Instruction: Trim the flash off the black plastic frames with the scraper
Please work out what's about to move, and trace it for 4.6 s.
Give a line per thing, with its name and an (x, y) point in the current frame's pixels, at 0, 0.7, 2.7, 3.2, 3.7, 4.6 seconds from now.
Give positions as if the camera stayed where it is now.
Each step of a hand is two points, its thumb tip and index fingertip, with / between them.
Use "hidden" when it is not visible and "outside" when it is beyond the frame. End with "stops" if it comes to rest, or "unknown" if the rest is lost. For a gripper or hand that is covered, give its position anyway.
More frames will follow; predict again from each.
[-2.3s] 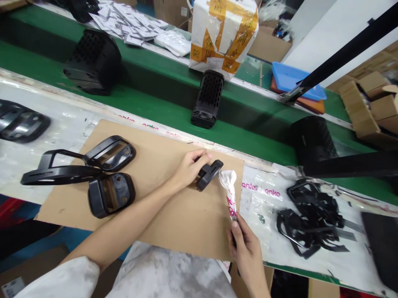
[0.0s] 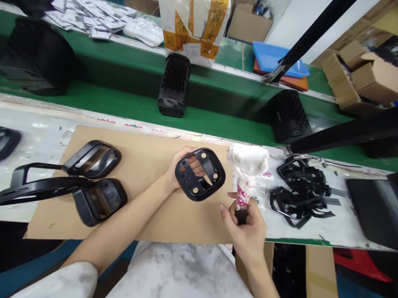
white-taped tool with black handle: (244, 190) (232, 186) hidden (234, 177) (221, 149) (221, 149)
black slotted plastic frame: (200, 174) (203, 178) (218, 166) (196, 161) (202, 169) (212, 159)
left hand: (196, 146)/(184, 162) (203, 144)/(191, 166) (210, 156)/(212, 161) (204, 145)/(205, 151) (206, 154)/(203, 157) (198, 142)/(205, 153)
right hand: (223, 204)/(228, 196) (216, 198)/(218, 195) unknown

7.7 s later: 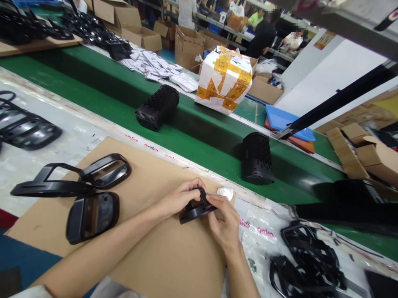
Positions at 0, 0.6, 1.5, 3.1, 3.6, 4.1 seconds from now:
black slotted plastic frame: (198, 208) (205, 209) (224, 218) (210, 203) (208, 206) (205, 202)
left hand: (199, 198)/(202, 194) (201, 197)/(206, 193) (214, 208)/(205, 210) (208, 189)/(205, 197) (209, 197)/(203, 198) (209, 192)/(199, 192)
right hand: (211, 206)/(205, 199) (217, 201)/(213, 195) (219, 195)/(222, 196) (216, 194)/(215, 183) unknown

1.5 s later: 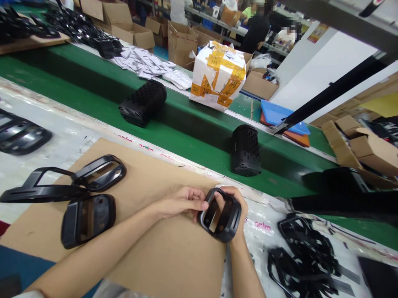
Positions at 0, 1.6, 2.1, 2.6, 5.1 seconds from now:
black slotted plastic frame: (221, 214) (207, 200) (205, 203) (202, 200) (197, 199)
left hand: (210, 205)/(202, 207) (204, 187)/(202, 194) (205, 195)/(200, 196) (205, 189)/(196, 190) (201, 180)/(201, 187)
right hand: (216, 192)/(219, 193) (213, 191)/(212, 181) unknown

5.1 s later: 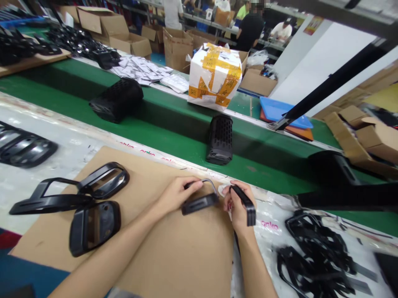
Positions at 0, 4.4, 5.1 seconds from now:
black slotted plastic frame: (200, 200) (201, 200) (204, 192)
left hand: (203, 181)/(203, 188) (74, 176)/(90, 169) (196, 192)/(194, 174)
right hand: (232, 189)/(232, 183) (210, 195)/(210, 197) (236, 212)/(231, 213)

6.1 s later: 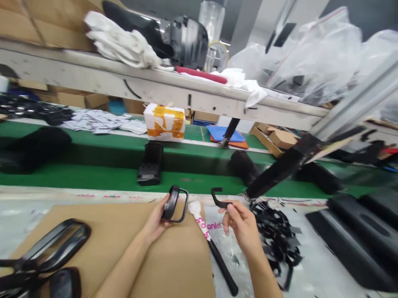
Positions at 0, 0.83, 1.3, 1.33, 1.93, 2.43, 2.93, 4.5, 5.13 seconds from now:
black slotted plastic frame: (173, 204) (171, 205) (172, 208) (172, 208) (164, 210) (170, 210) (173, 210) (198, 207) (185, 214)
bent black plastic strip: (220, 200) (188, 190) (178, 198) (177, 199) (175, 201) (172, 203) hidden hidden hidden
left hand: (173, 198)/(175, 201) (161, 191)/(170, 194) (170, 197)/(171, 197) (169, 197)/(171, 197) (162, 195)/(168, 189) (163, 193)/(171, 193) (168, 200)/(167, 200) (184, 205)/(187, 216) (181, 210)/(185, 213)
right hand: (227, 204)/(222, 206) (193, 216)/(185, 209) (184, 219)/(174, 216) (183, 220)/(172, 218) (187, 222)/(173, 218) (183, 226)/(168, 221) (183, 221)/(175, 215) (205, 212)/(205, 192) (179, 226)/(187, 196)

